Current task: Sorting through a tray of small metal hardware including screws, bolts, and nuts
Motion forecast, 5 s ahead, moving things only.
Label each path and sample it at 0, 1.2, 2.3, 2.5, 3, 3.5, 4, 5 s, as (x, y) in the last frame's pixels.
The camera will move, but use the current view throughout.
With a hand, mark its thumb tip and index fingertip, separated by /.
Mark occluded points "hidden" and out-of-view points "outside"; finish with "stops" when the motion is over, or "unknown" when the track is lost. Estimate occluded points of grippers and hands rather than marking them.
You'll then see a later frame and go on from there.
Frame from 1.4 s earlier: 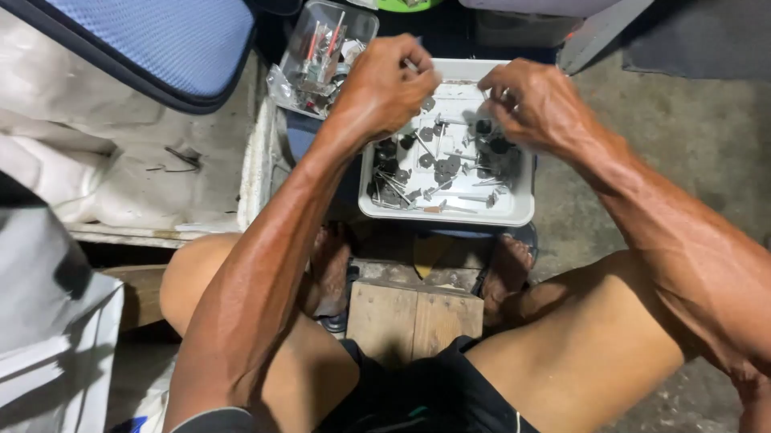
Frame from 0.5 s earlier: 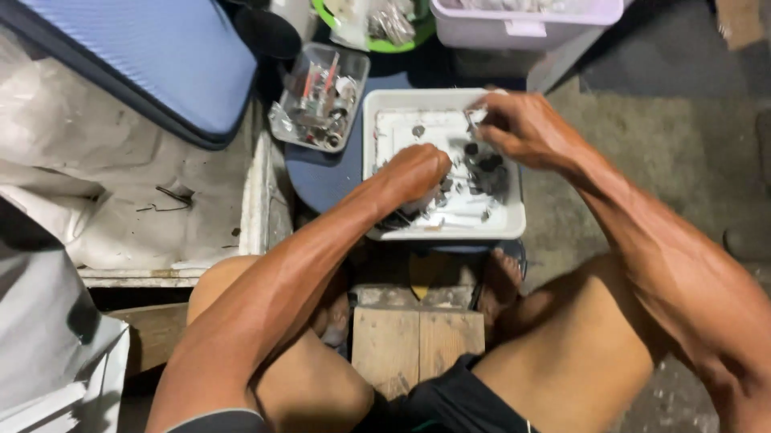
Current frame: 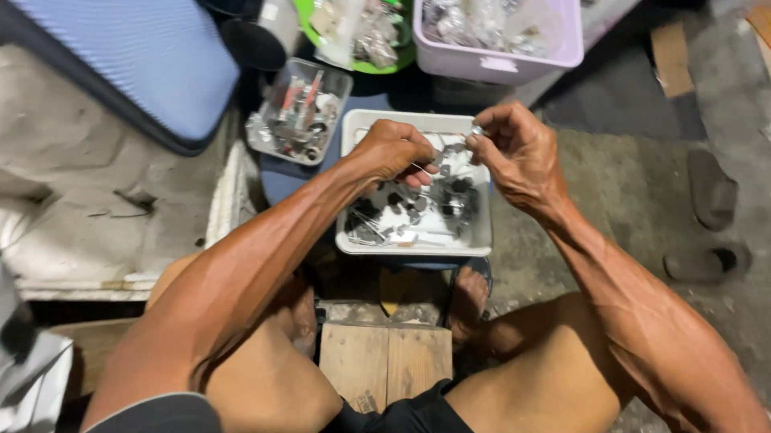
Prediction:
silver roofing nail: (472, 132) (457, 149) hidden hidden hidden hidden hidden hidden
silver roofing nail: hidden hidden (441, 182) (442, 184) (442, 179) (436, 134) hidden hidden
left hand: (435, 154)/(429, 156) (450, 163)/(445, 163) (422, 164)/(421, 167) (424, 169)/(422, 168) (424, 165)/(424, 163) (419, 164)/(426, 164) (383, 164)/(402, 180) (393, 166)/(405, 177)
right hand: (471, 134)/(479, 127) (464, 152)/(465, 146) (448, 182)/(448, 180) (450, 185)/(447, 185) (448, 179)/(449, 179) (450, 147)/(459, 125) (453, 197)/(451, 194) (442, 188)/(437, 187)

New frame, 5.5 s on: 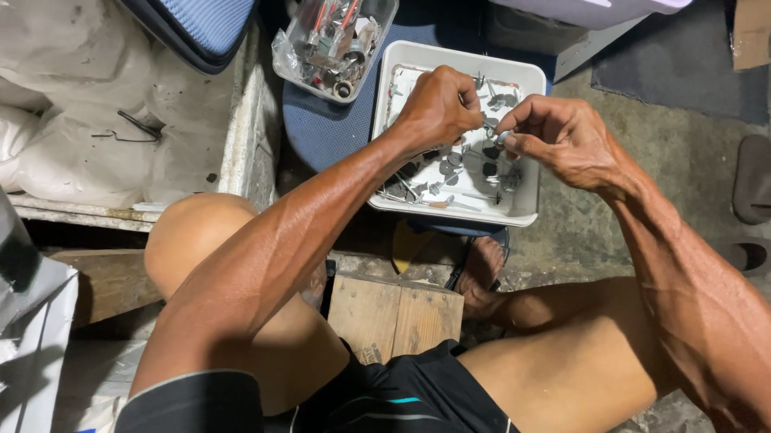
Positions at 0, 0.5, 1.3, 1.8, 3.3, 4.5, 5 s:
silver roofing nail: (502, 137) (507, 117) hidden hidden hidden hidden hidden
silver roofing nail: hidden hidden (488, 127) (504, 122) (456, 55) stops
left hand: (475, 118)/(476, 120) (493, 117)/(494, 123) (450, 122)/(457, 147) (479, 130)/(474, 134) (474, 166)/(464, 163) (466, 140)/(467, 135) (474, 131)/(474, 129)
right hand: (506, 140)/(501, 134) (507, 126)/(508, 113) (500, 139)/(497, 139) (500, 128)/(501, 129) (490, 143)/(487, 132) (501, 151)/(496, 151) (500, 151)/(496, 131)

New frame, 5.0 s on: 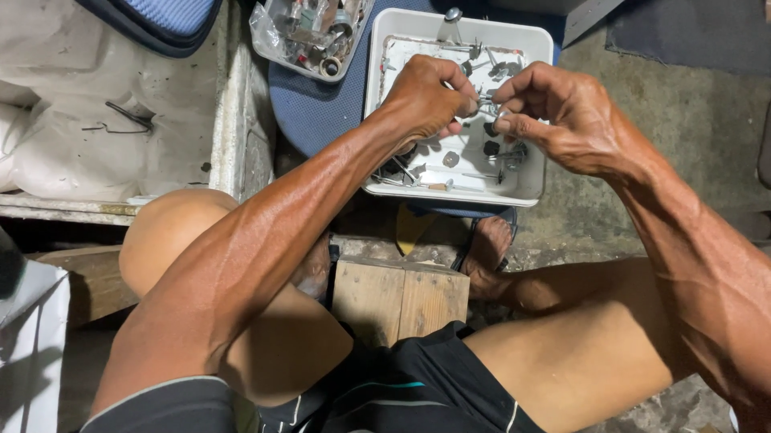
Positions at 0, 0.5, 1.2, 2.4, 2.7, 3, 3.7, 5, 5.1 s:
silver roofing nail: (495, 107) (480, 36) hidden hidden hidden hidden hidden hidden hidden
left hand: (474, 107)/(473, 104) (460, 113)/(472, 120) (452, 121)/(461, 134) (491, 112)/(493, 117) (430, 121)/(444, 123) (393, 106)/(423, 129) (468, 123)/(464, 116) (422, 85)/(437, 114) (414, 98)/(436, 107)
right hand: (502, 127)/(498, 106) (515, 70)/(527, 27) (526, 159)/(522, 157) (510, 118)/(516, 118) (510, 135)/(507, 138) (511, 157)/(502, 159) (510, 128)/(501, 127) (530, 159)/(517, 140) (533, 152)/(516, 135)

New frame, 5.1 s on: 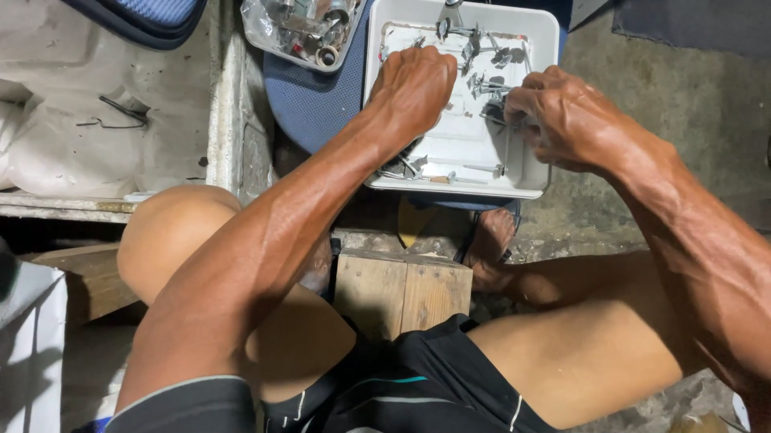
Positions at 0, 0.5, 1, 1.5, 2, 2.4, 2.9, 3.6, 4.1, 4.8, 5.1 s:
silver roofing nail: hidden hidden hidden hidden (541, 119) (534, 117) (515, 104) (519, 58) hidden hidden hidden
silver roofing nail: hidden hidden hidden hidden hidden hidden hidden hidden hidden (534, 110) (552, 110)
left hand: (415, 86)/(438, 96) (475, 87)/(478, 105) (473, 94)/(485, 113) (484, 99)/(494, 115) (479, 92)/(488, 98) (498, 95)/(496, 97) (482, 87)/(490, 91) (489, 56)/(495, 56) (484, 99)/(487, 123) (491, 92)/(491, 115) (492, 98)/(499, 116)
right hand: (539, 141)/(521, 123) (525, 130)/(494, 118) (542, 125)/(530, 114) (527, 137)/(510, 108) (545, 126)/(547, 122) (541, 124)/(543, 119) (522, 118)/(530, 94) (531, 64)/(535, 66) (540, 134)/(521, 115) (534, 115)/(541, 124) (546, 122)/(547, 117)

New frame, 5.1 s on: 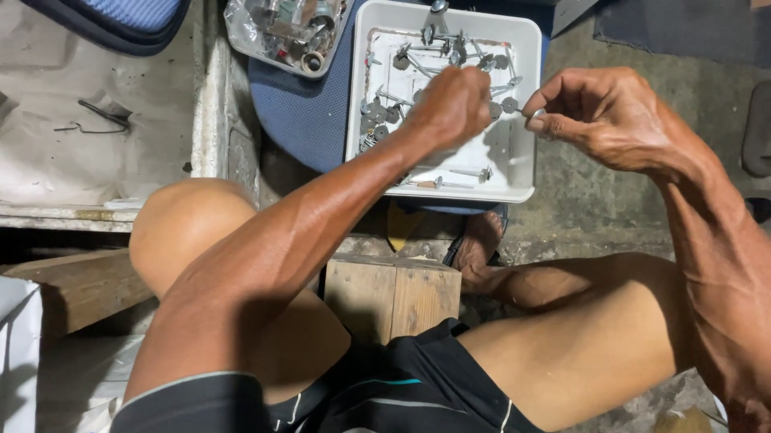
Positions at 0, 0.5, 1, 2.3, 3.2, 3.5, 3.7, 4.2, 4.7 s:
silver roofing nail: (534, 114) (524, 115) (502, 100) hidden hidden hidden hidden hidden hidden
silver roofing nail: hidden hidden hidden (535, 68) (522, 79) (510, 74) hidden hidden hidden
left hand: (476, 102)/(483, 120) (490, 97)/(489, 105) (490, 71)/(498, 86) (496, 115)/(491, 112) (498, 76)/(497, 72) (482, 58)/(489, 54) (450, 42)/(456, 50) (457, 42)/(447, 48) (482, 68)/(486, 83)
right hand: (529, 126)/(529, 121) (520, 127)/(518, 120) (505, 105)/(520, 103) (540, 66)/(539, 66) (522, 81)/(521, 74) (523, 64)/(526, 71) (521, 74)/(510, 73) (506, 79)/(495, 89) (529, 37)/(531, 60)

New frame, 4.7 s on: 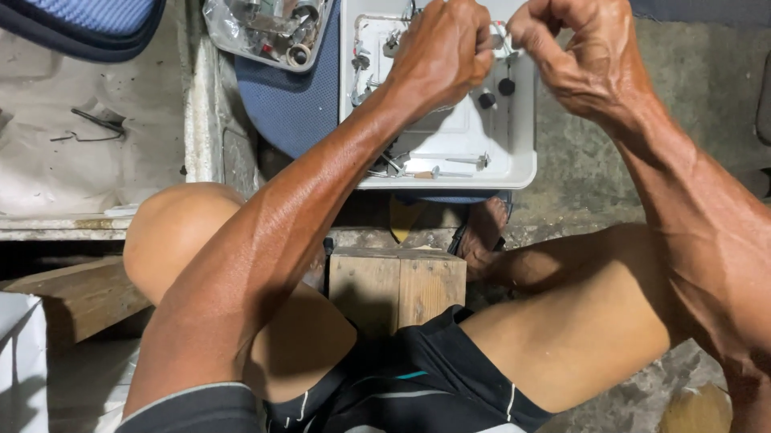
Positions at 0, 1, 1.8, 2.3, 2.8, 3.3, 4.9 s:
silver roofing nail: hidden (524, 8) (513, 49) hidden hidden hidden hidden
left hand: (474, 49)/(478, 65) (485, 68)/(483, 95) (492, 40)/(493, 46) (413, 81)/(436, 82) (497, 21)/(499, 48) (517, 76)/(520, 91) outside
right hand: (521, 14)/(524, 38) (533, 38)/(531, 43) (512, 61)/(516, 32) (512, 20)/(510, 0) (492, 59)/(516, 30) outside/(563, 2) (496, 12)/(502, 6)

